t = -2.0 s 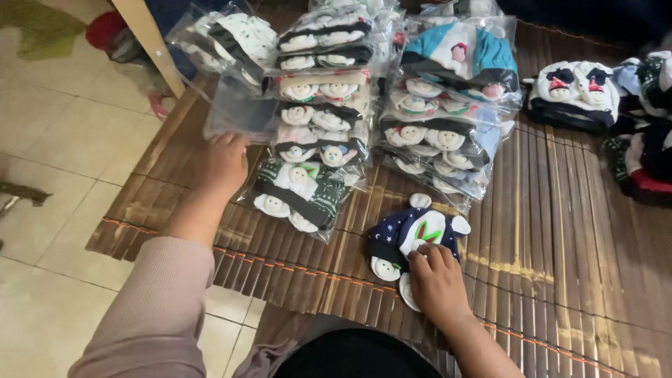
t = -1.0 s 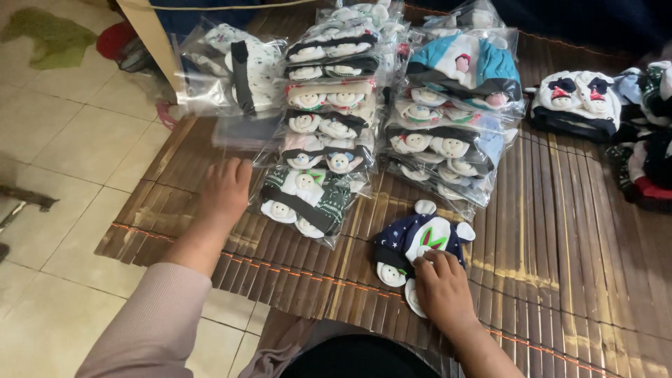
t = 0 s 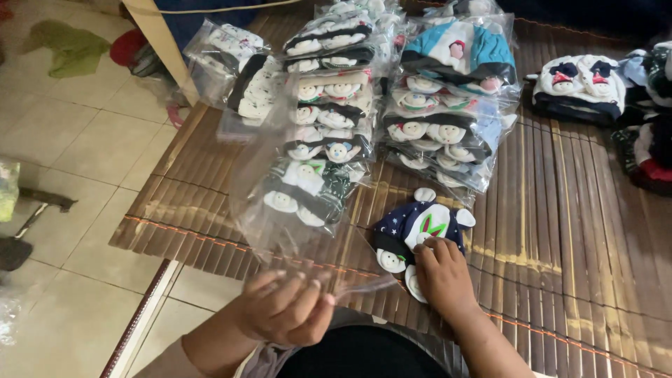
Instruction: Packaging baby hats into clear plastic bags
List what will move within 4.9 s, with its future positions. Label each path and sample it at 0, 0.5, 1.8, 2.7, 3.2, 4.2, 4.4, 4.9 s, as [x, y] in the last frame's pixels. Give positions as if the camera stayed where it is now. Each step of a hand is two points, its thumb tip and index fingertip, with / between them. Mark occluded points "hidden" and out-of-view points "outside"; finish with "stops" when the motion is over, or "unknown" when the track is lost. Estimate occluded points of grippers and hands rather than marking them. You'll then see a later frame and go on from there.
navy star-print bunny baby hat set: [419, 236] [419, 236] [416, 250] [478, 267] [475, 261] [481, 248] [483, 254] [504, 268]
clear plastic bag: [302, 218] [304, 226] [315, 233] [365, 227] [365, 227] [365, 227] [365, 227] [383, 241]
left hand: [328, 276]/[326, 300] [314, 301]/[313, 295] [345, 288]/[348, 254] [439, 270]/[426, 252] [462, 252]/[433, 240] [479, 265]/[485, 256] [443, 286]/[450, 255] [404, 272]/[405, 229]
right hand: [417, 258]/[417, 247] [419, 262]/[418, 251] [455, 275]/[458, 270] [500, 283]/[524, 280] [498, 269]/[520, 268] [458, 288]/[477, 246] [483, 289]/[483, 256] [510, 294]/[520, 265]

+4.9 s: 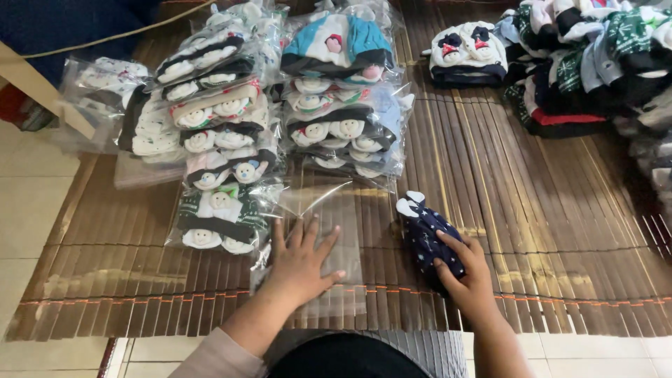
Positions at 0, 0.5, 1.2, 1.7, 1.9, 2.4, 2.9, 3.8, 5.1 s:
navy star-print bunny baby hat set: [432, 242] [435, 241] [435, 242] [434, 241] [435, 240] [438, 240] [444, 238] [401, 302] [401, 289]
clear plastic bag: [310, 247] [333, 243] [339, 251] [340, 249] [337, 238] [337, 243] [335, 227] [341, 234] [343, 238]
left hand: [343, 271]/[336, 228] [365, 256]/[348, 222] [339, 249]/[328, 212] [344, 241]/[335, 210] [365, 292]/[360, 251] [349, 317]/[353, 308] [328, 276]/[335, 255] [354, 293]/[345, 257] [370, 289]/[375, 272]
right hand: [438, 265]/[441, 236] [441, 263]/[444, 235] [441, 263]/[444, 235] [443, 262]/[445, 233] [441, 257]/[444, 229] [446, 260]/[449, 232] [451, 256]/[457, 230] [433, 343]/[425, 307] [416, 327]/[437, 288]

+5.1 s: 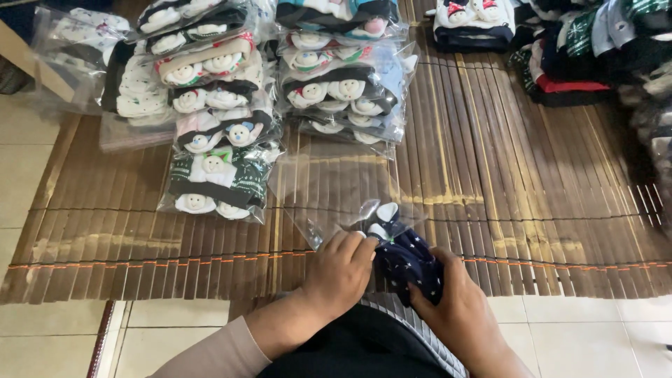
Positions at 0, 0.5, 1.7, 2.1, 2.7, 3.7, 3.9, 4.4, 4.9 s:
navy star-print bunny baby hat set: [401, 255] [388, 236] [371, 220] [374, 210] [368, 208] [359, 205] [352, 199] [352, 200] [356, 195]
clear plastic bag: [346, 202] [352, 206] [348, 205] [366, 202] [359, 208] [363, 214] [358, 211] [356, 212] [364, 216]
left hand: [371, 255]/[376, 238] [381, 264]/[388, 250] [388, 257]/[388, 221] [410, 283]/[424, 255] [411, 297]/[424, 269] [385, 282]/[400, 251] [387, 287]/[405, 257] [390, 288]/[405, 260] [363, 285]/[363, 228]
right hand: [415, 292]/[437, 254] [402, 282]/[434, 261] [394, 270]/[414, 242] [398, 265]/[416, 240] [403, 262]/[412, 244] [368, 297]/[371, 250] [365, 286]/[364, 243] [358, 265]/[344, 235] [353, 272]/[349, 234]

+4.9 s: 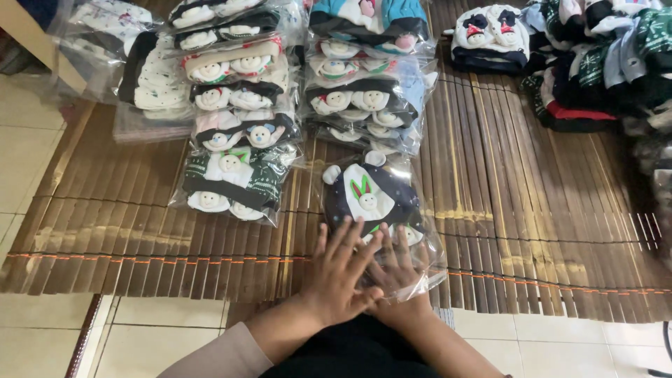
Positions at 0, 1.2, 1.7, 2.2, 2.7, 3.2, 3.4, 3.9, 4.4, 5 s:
navy star-print bunny baby hat set: [370, 202] [375, 201] [367, 202] [374, 208] [371, 219] stops
clear plastic bag: [378, 223] [380, 223] [371, 216] [378, 224] [370, 238] [373, 238] stops
left hand: [375, 292]/[377, 235] [348, 293]/[367, 218] unknown
right hand: [359, 278]/[360, 240] [443, 242]/[440, 229] [435, 240]/[431, 230] [422, 251]/[434, 226] [434, 239]/[446, 224] [377, 216]/[383, 182] [376, 218]/[386, 183] [375, 218]/[385, 183] [373, 266]/[383, 197] [372, 265]/[381, 197]

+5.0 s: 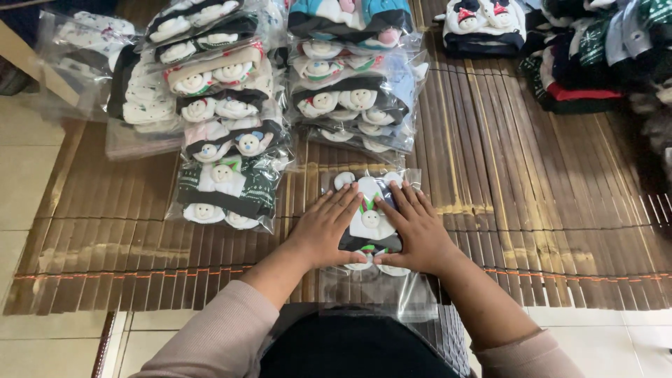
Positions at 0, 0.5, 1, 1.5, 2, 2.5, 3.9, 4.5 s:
clear plastic bag: [374, 242] [372, 241] [373, 240] [372, 241] [373, 238] [373, 237] [372, 232] [363, 219]
left hand: [366, 264]/[362, 193] [353, 278]/[355, 198] [354, 275]/[361, 201] [342, 263]/[338, 194] [318, 230]/[314, 204] [323, 253]/[313, 233] [324, 278]/[319, 230] [318, 252]/[333, 233]
right hand: [372, 265]/[376, 197] [383, 279]/[382, 205] [382, 277]/[383, 205] [388, 283]/[390, 207] [436, 234]/[461, 206] [428, 265]/[433, 250] [429, 273]/[428, 254] [418, 257]/[414, 237]

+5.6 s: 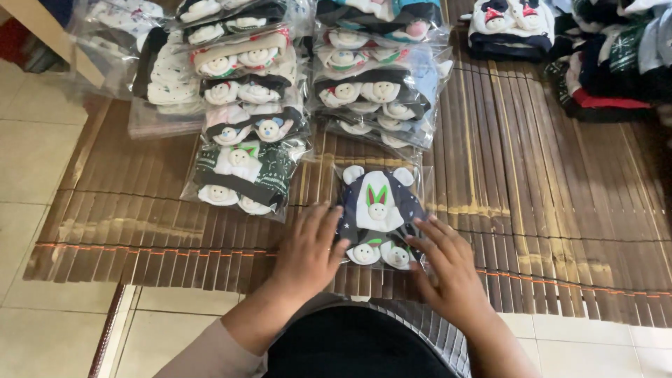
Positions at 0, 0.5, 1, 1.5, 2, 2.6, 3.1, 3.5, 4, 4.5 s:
navy star-print bunny baby hat set: [379, 215] [380, 217] [382, 215] [382, 208] [462, 209] [482, 98] [479, 109] [479, 113] stops
clear plastic bag: [380, 215] [382, 217] [382, 213] [383, 207] [462, 209] [485, 98] [481, 109] [482, 114] stops
left hand: [346, 238]/[338, 207] [372, 256]/[364, 211] [347, 231]/[322, 207] [350, 234]/[347, 195] [335, 222]/[342, 193] [336, 244]/[342, 215] [331, 235]/[341, 215] [328, 232]/[339, 216] [327, 228]/[339, 214] [325, 235]/[336, 221]
right hand: [411, 264]/[409, 238] [364, 271]/[370, 224] [379, 265]/[385, 224] [378, 264]/[371, 228] [488, 228]/[481, 188] [480, 127]/[467, 99] [465, 158]/[466, 113] [454, 133]/[457, 102] [452, 134]/[455, 106] [509, 62]/[522, 18]

